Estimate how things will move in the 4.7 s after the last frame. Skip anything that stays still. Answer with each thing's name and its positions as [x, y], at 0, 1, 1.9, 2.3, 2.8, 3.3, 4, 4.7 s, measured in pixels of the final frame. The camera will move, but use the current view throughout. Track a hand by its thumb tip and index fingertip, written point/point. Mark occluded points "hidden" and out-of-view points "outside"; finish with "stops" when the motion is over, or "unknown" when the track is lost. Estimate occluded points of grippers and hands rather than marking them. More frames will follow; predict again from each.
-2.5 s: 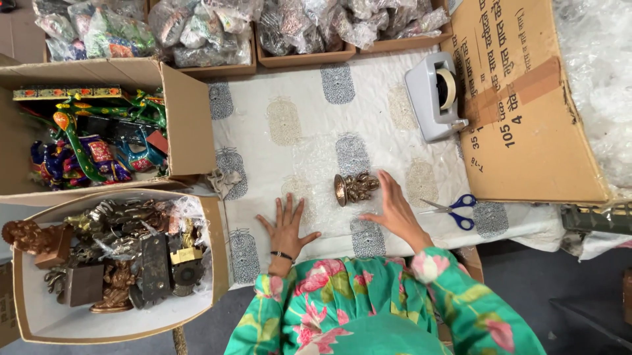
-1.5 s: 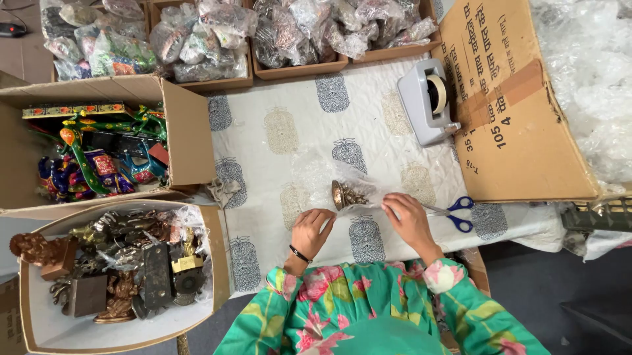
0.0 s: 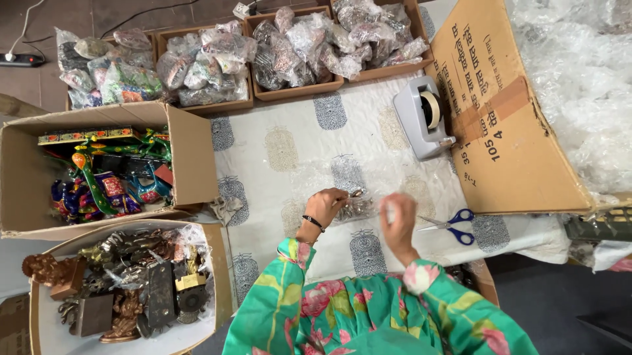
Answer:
clear bubble wrap sheet: [348, 199] [348, 195] [346, 194] [347, 200] [328, 207] [324, 208] [329, 209] [344, 204]
left hand: [346, 200]/[346, 196] [348, 219]/[343, 192] [341, 212]/[340, 185] [344, 216]/[337, 187] [281, 209]/[278, 203] [286, 216]/[281, 209] [303, 225]/[300, 229] [343, 219]/[329, 194]
right hand: [378, 206]/[381, 199] [351, 216]/[347, 187] [353, 211]/[355, 187] [357, 215]/[360, 198] [356, 216]/[359, 198] [354, 217]/[358, 199] [354, 217]/[358, 199] [358, 212]/[359, 194]

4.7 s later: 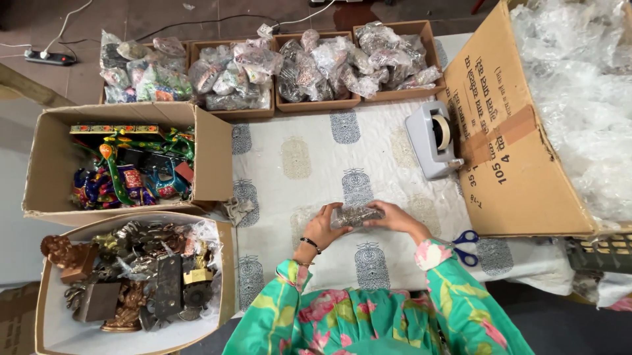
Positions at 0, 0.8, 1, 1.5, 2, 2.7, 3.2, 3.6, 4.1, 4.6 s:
small bronze figurine: [357, 215] [361, 245] [356, 235] [356, 235] [358, 238] [354, 234] [356, 226] [356, 226] [356, 224] [361, 217]
clear bubble wrap sheet: [354, 215] [358, 248] [354, 244] [350, 236] [350, 231] [350, 231] [350, 231] [346, 229] [346, 224] [348, 214]
left hand: [351, 230]/[339, 205] [340, 266]/[342, 248] [334, 241]/[333, 224] [325, 219]/[332, 199] [343, 246]/[335, 220] [331, 273]/[327, 250] [337, 269]/[335, 265] [331, 246]/[328, 245] [333, 232]/[334, 224] [352, 240]/[351, 212]
right hand: [365, 225]/[367, 208] [399, 252]/[384, 239] [372, 239]/[368, 223] [367, 272]/[363, 260] [362, 258]/[364, 220] [365, 259]/[361, 217] [374, 279]/[374, 258] [373, 240]/[369, 233] [364, 223]/[366, 219] [363, 208]/[369, 201]

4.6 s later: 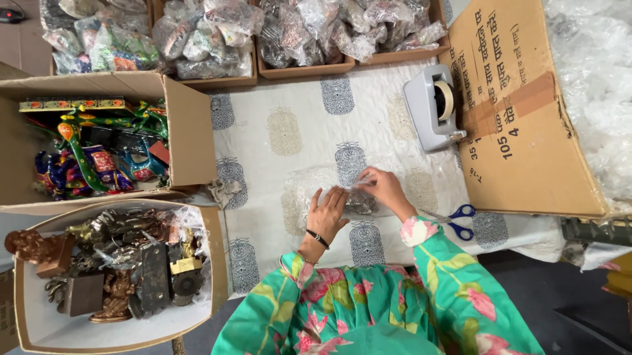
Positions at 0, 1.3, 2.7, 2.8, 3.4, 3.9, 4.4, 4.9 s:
small bronze figurine: [357, 201] [345, 200] [346, 200] [347, 201] [348, 204] [347, 208] [349, 204] [330, 205]
clear bubble wrap sheet: [344, 195] [339, 202] [342, 203] [341, 205] [337, 208] [342, 205] [346, 201] [332, 202]
left hand: [347, 221]/[346, 192] [338, 216]/[329, 188] [345, 203]/[327, 187] [345, 205]/[324, 190] [335, 213]/[322, 201] [342, 219]/[329, 199] [347, 217]/[343, 190] [333, 217]/[318, 188]
right hand: [358, 186]/[364, 178] [349, 209]/[357, 185] [345, 211]/[350, 189] [345, 212]/[350, 189] [345, 214]/[352, 191] [354, 215]/[358, 190] [353, 207]/[345, 183] [345, 204]/[339, 196]

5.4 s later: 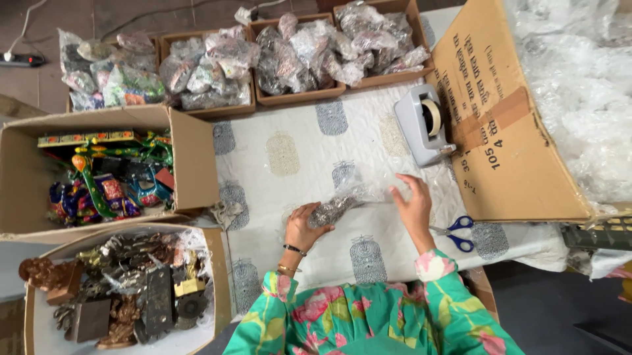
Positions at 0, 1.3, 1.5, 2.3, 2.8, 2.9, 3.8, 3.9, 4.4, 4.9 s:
small bronze figurine: [330, 211] [336, 210] [334, 211] [334, 211] [336, 210] [336, 210] [344, 211] [343, 213] [337, 216] [338, 219]
strip of clear tape: hidden hidden hidden [447, 143] [448, 154] [447, 155] [371, 200] [351, 202] [338, 212] [341, 212]
left hand: [333, 229]/[318, 205] [335, 229]/[320, 205] [336, 229]/[321, 205] [335, 229]/[320, 205] [336, 230]/[320, 205] [336, 229]/[320, 205] [347, 229]/[332, 206] [347, 229]/[334, 206] [342, 234]/[335, 216] [341, 234]/[333, 214]
right hand: [388, 191]/[394, 176] [443, 147]/[451, 139] [436, 142]/[444, 141] [442, 142]/[459, 140] [443, 156]/[455, 159] [441, 156]/[453, 159] [378, 199]/[387, 198] [355, 201]/[364, 200] [340, 213]/[350, 215] [346, 209]/[357, 212]

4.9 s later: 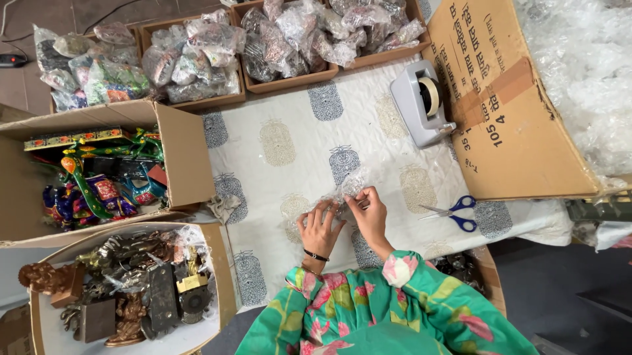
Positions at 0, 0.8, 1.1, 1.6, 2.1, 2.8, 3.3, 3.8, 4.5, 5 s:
small bronze figurine: [340, 207] [338, 200] [340, 200] [343, 197] [334, 189] [335, 185] [342, 199] [343, 199] [349, 201] [342, 202]
clear bubble wrap sheet: [345, 195] [344, 192] [344, 192] [346, 189] [337, 183] [334, 186] [345, 199] [344, 199] [347, 199] [339, 199]
left hand: [344, 222]/[335, 202] [342, 218]/[328, 196] [342, 217]/[326, 194] [342, 218]/[326, 194] [333, 209]/[309, 185] [322, 225]/[326, 213] [319, 201]/[318, 195] [334, 197]/[322, 191] [346, 207]/[334, 198] [334, 207]/[324, 198]
right hand: [347, 197]/[359, 198] [342, 196]/[358, 204] [352, 206]/[357, 202] [343, 199]/[358, 191] [328, 227]/[330, 203] [337, 204]/[335, 192] [347, 193]/[345, 181] [351, 198]/[351, 189] [349, 199]/[360, 188] [345, 208]/[346, 192]

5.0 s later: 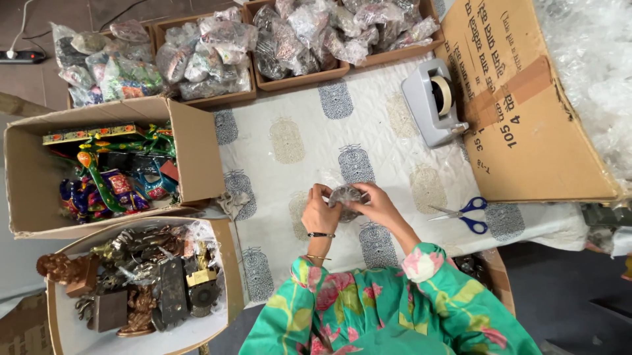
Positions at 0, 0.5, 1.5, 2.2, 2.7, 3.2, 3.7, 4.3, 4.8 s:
small bronze figurine: [346, 198] [342, 200] [338, 207] [342, 207] [343, 208] [344, 205] [341, 205] [340, 215] [340, 209]
clear bubble wrap sheet: [343, 195] [339, 196] [337, 204] [342, 204] [343, 205] [342, 200] [338, 200] [336, 211] [337, 203]
left hand: [338, 203]/[328, 194] [338, 205]/[325, 195] [334, 218]/[325, 209] [337, 219]/[328, 214] [342, 219]/[331, 215] [340, 219]/[329, 216] [342, 223]/[330, 221] [323, 224]/[325, 226] [327, 206]/[319, 210]
right hand: [349, 204]/[350, 188] [341, 202]/[347, 189] [342, 209]/[341, 198] [349, 213]/[345, 202] [353, 209]/[350, 200] [352, 214]/[348, 202] [352, 212]/[345, 203] [363, 210]/[361, 198] [337, 204]/[342, 183]

